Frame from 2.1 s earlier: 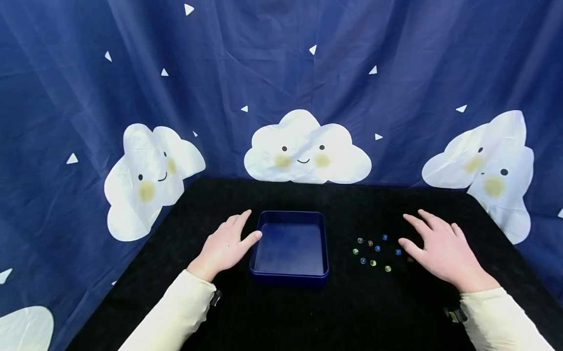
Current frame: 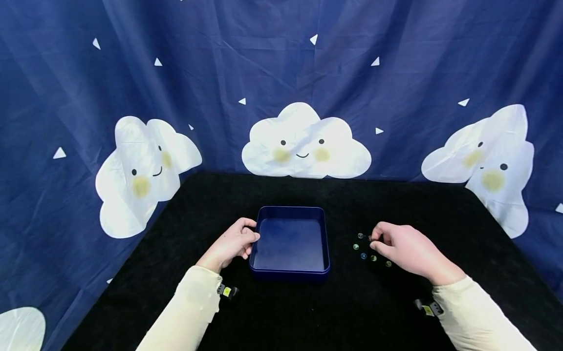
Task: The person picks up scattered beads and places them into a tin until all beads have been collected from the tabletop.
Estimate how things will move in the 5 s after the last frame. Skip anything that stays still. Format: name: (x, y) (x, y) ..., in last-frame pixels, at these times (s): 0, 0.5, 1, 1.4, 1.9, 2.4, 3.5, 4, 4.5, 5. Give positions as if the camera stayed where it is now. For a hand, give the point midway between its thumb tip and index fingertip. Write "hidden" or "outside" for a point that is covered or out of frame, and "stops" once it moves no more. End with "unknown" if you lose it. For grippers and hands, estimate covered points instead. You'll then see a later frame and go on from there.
red glass bead: (371, 240) (344, 246) (326, 249) (302, 229) stops
blue glass bead: (399, 247) (399, 247) (399, 247) (399, 247) (399, 246) (399, 245) (385, 234) (362, 237) (337, 249) (279, 224)
right hand: (373, 245) (342, 248) (322, 250) (333, 247) (376, 230) (398, 242) (384, 237) (357, 240) (329, 253) (324, 252)

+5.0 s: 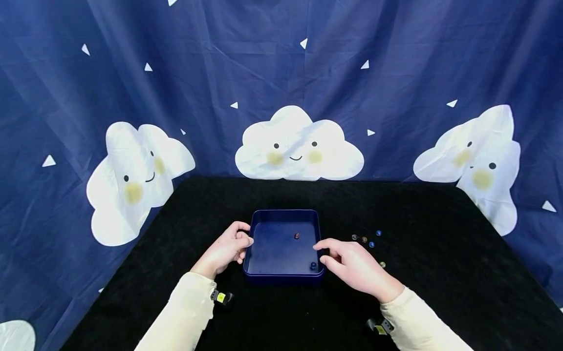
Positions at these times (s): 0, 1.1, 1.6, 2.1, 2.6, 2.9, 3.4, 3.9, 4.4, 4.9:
blue glass bead: (378, 233) (378, 233) (378, 233) (380, 241) (371, 238) (360, 235) (328, 237) (317, 241) (267, 231) (267, 231)
right hand: (317, 254) (378, 228) (379, 234) (380, 244) (371, 240) (360, 237) (328, 238) (316, 242) (321, 240) (347, 239)

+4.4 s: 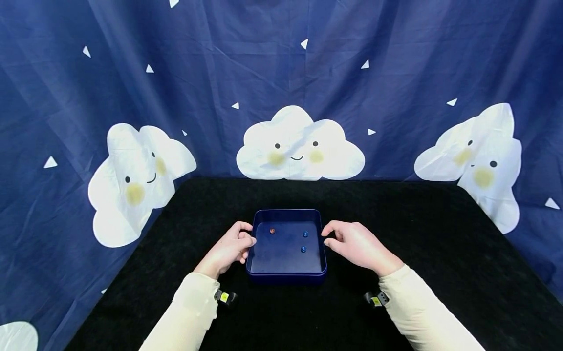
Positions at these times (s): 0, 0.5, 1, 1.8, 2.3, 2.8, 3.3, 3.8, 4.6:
blue glass bead: hidden hidden hidden (375, 245) (372, 236) (352, 236) (331, 238) (265, 224) (265, 224)
right hand: (324, 240) (349, 238) (369, 238) (375, 249) (371, 239) (352, 238) (330, 241) (321, 240) (353, 230)

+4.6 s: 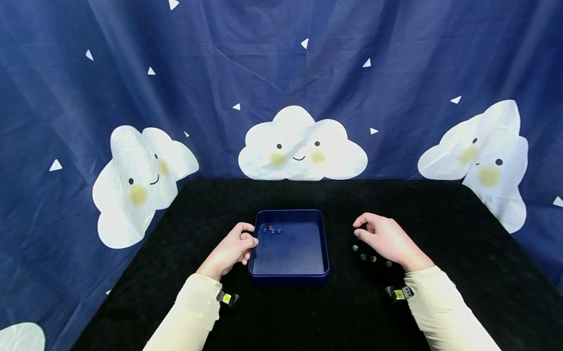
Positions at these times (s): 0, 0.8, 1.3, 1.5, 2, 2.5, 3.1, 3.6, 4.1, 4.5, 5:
red glass bead: hidden (371, 240) (370, 239) (367, 238) (358, 236) (348, 239) (332, 246) (289, 229) stops
right hand: (355, 231) (368, 244) (370, 244) (367, 242) (357, 241) (346, 243) (330, 250) (322, 251) (354, 227) (369, 228) (359, 237)

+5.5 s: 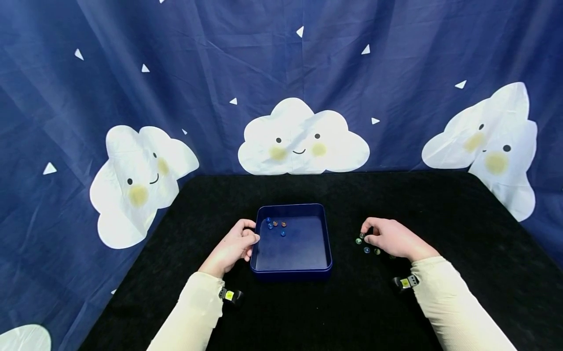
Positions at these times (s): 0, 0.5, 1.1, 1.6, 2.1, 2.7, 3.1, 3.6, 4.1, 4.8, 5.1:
yellowish glass bead: (362, 235) (363, 236) (354, 231) (343, 234) (330, 240) (281, 227) stops
right hand: (365, 238) (364, 238) (354, 232) (344, 236) (330, 242) (324, 243) (344, 232) (366, 232) (357, 244) (355, 244) (347, 243)

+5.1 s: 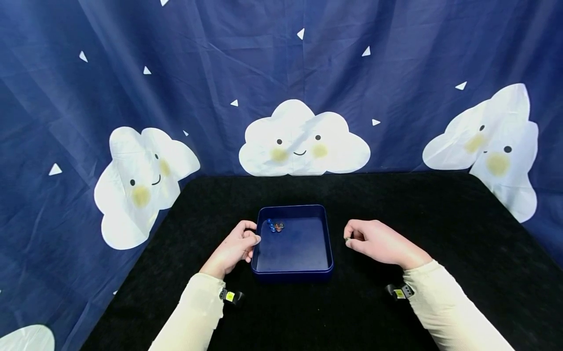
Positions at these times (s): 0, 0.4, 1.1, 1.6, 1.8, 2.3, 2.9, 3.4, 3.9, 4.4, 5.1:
green glass bead: (347, 240) (343, 245) (350, 235) (329, 241) (277, 246) stops
light blue glass bead: (367, 251) (367, 251) (367, 251) (367, 251) (367, 251) (367, 251) (367, 251) (364, 254) (339, 241) (323, 249) (317, 262)
right hand: (348, 244) (343, 249) (350, 239) (330, 241) (325, 241) (358, 229) (368, 246) (365, 256) (340, 243) (322, 251) (319, 251)

